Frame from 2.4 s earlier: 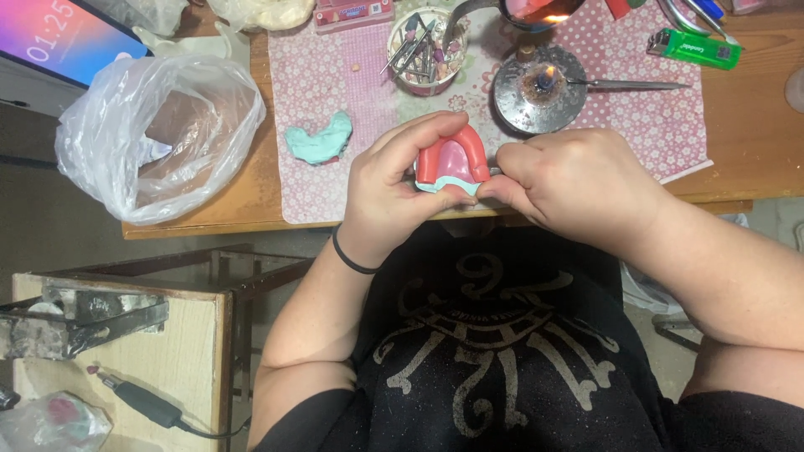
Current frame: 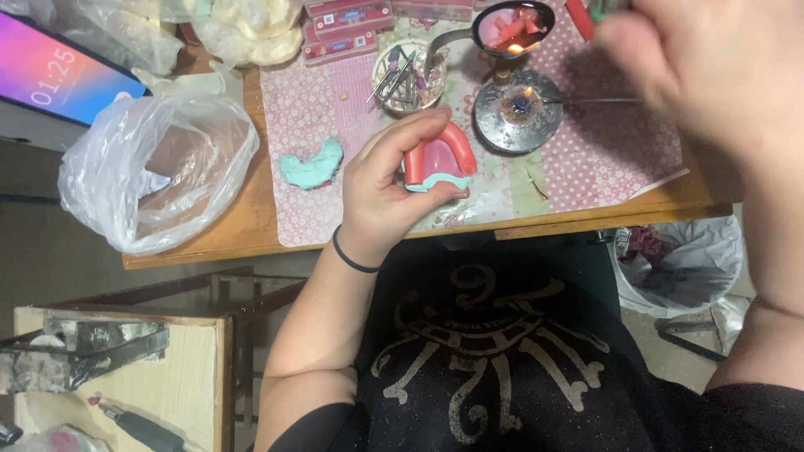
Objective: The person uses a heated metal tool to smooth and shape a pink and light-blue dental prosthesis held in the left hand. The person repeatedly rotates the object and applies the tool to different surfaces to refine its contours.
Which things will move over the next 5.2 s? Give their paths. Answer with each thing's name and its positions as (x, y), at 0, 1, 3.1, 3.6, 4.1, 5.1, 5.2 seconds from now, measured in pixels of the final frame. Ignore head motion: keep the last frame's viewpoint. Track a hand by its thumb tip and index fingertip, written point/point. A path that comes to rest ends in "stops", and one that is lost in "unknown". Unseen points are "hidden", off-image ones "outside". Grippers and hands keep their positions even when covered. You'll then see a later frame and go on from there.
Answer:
pink and light-blue dental prosthesis: (438, 159) (442, 169) (438, 157) (436, 159) (480, 187) (408, 177) (404, 171)
small metal wax knife: hidden (483, 175) hidden hidden (531, 167) (486, 171) (475, 169)
left hand: (468, 193)/(441, 123) (467, 202)/(445, 135) (465, 188)/(438, 126) (467, 186)/(426, 117) (494, 232)/(459, 177) (443, 203)/(390, 131) (446, 207)/(394, 125)
right hand: (595, 47)/(628, 40) (473, 194)/(527, 179) unknown

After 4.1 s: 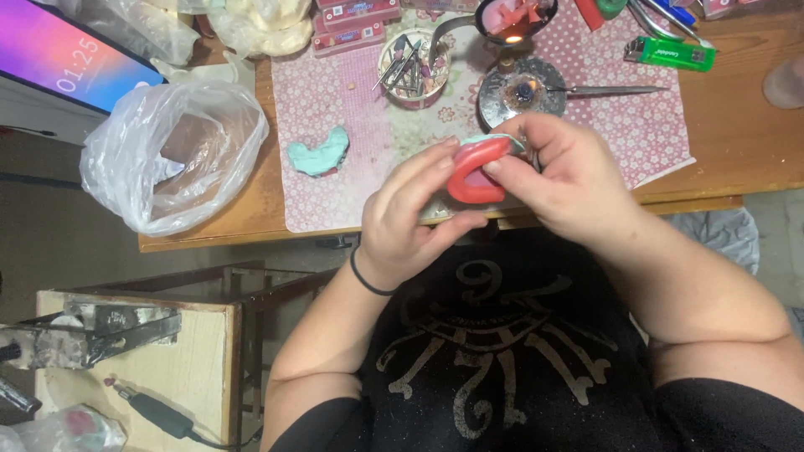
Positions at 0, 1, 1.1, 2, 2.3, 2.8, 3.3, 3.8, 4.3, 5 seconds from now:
pink and light-blue dental prosthesis: (479, 169) (409, 161) (405, 155) (411, 149) (413, 149) (413, 154) (414, 156) (417, 160) (419, 161) (397, 152)
small metal wax knife: (529, 151) (485, 155) (474, 153) (470, 152) (470, 152) (469, 154) (470, 154) (468, 153) (469, 154) (492, 137)
left hand: (492, 214)/(457, 157) (442, 186)/(393, 116) (446, 191)/(396, 110) (433, 168)/(411, 119) (434, 167)/(412, 118) (434, 174)/(416, 133) (434, 178)/(416, 137) (440, 184)/(411, 133) (441, 186)/(412, 135) (417, 184)/(396, 131)
right hand: (490, 161)/(484, 147) (482, 162)/(464, 135) (479, 163)/(459, 131) (478, 158)/(496, 161) (478, 157)/(496, 161) (477, 161)/(492, 168) (475, 163)/(493, 170) (474, 155)/(486, 165) (474, 154)/(485, 165) (481, 137)/(471, 111)

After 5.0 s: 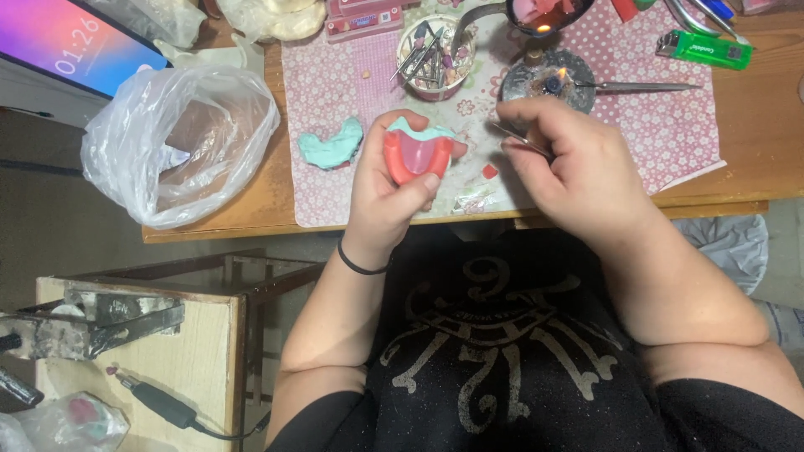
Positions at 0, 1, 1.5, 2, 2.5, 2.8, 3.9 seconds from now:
pink and light-blue dental prosthesis: (418, 151) (403, 154) (410, 155) (424, 146) (441, 167) (450, 157) (457, 149)
small metal wax knife: (520, 138) hidden hidden hidden (524, 147) (500, 160) (497, 143)
left hand: (439, 185)/(418, 129) (427, 175)/(400, 123) (434, 178)/(405, 125) (441, 178)/(419, 111) (459, 198)/(461, 116) (456, 191)/(471, 120) (447, 179)/(475, 111)

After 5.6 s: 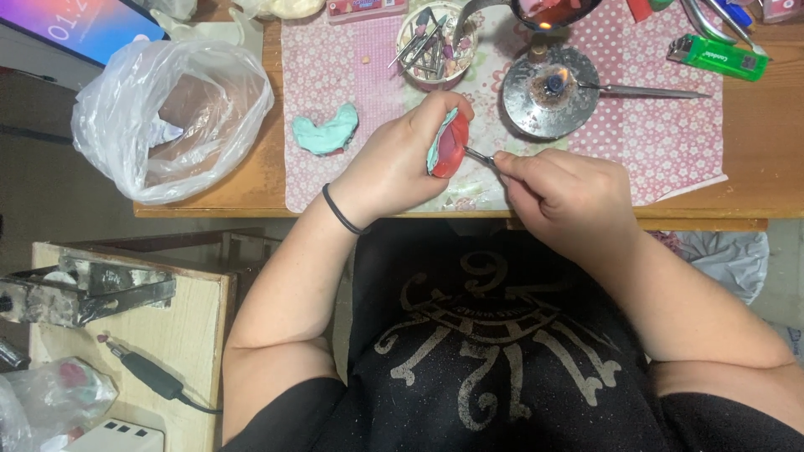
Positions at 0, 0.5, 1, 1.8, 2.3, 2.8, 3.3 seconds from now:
left hand: (437, 177)/(466, 110) (439, 173)/(465, 109) (442, 166)/(462, 109) (440, 139)/(466, 104) (438, 126)/(467, 103) (436, 139)/(462, 105) (454, 134)/(451, 91)
right hand: (508, 165)/(500, 165) (511, 171)/(502, 164) (509, 178)/(502, 162) (509, 175)/(502, 167) (509, 176)/(505, 172) (508, 187)/(500, 172) (513, 184)/(505, 169)

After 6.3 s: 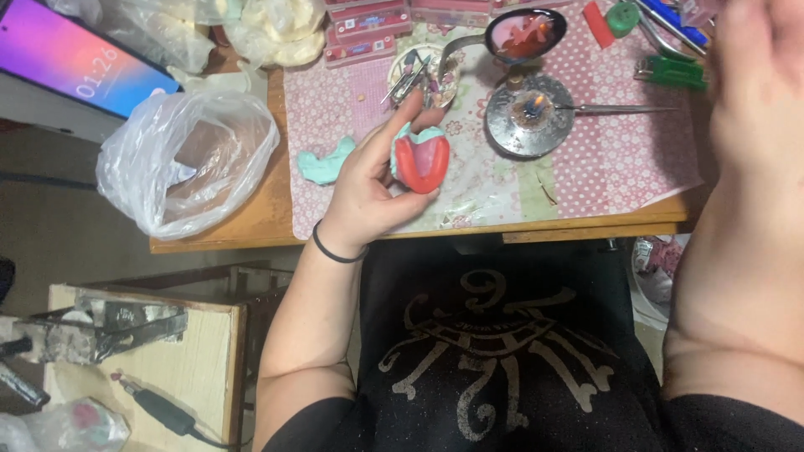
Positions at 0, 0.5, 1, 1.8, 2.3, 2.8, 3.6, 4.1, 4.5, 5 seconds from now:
pink and light-blue dental prosthesis: (421, 159) (437, 163) (447, 154) (451, 174) (450, 176) (450, 177) (451, 177) (449, 172) stops
small metal wax knife: hidden (485, 179) (487, 168) (480, 151) (476, 150) (475, 156) (477, 164) stops
left hand: (439, 184)/(415, 95) (445, 197)/(443, 100) (454, 189)/(442, 116) (455, 203)/(451, 141) (452, 208)/(451, 143) (457, 204)/(452, 146) (457, 198)/(453, 146) (457, 198)/(450, 141) stops

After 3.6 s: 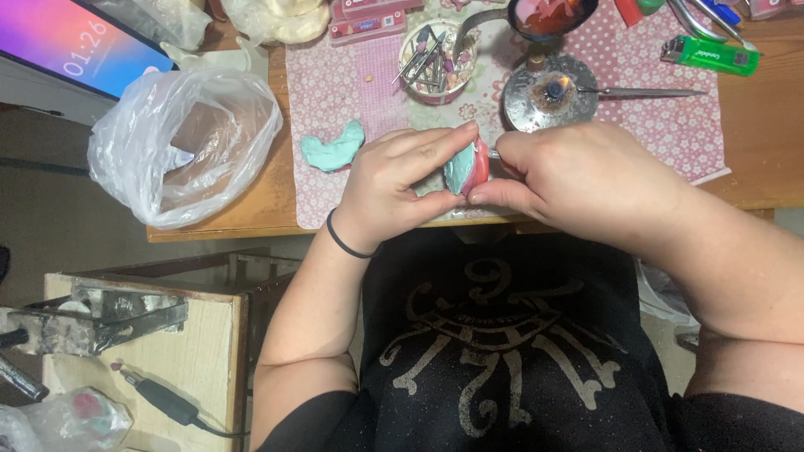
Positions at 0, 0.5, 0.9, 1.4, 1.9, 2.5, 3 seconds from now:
left hand: (472, 190)/(471, 134) (472, 189)/(468, 128) (473, 190)/(465, 122) stops

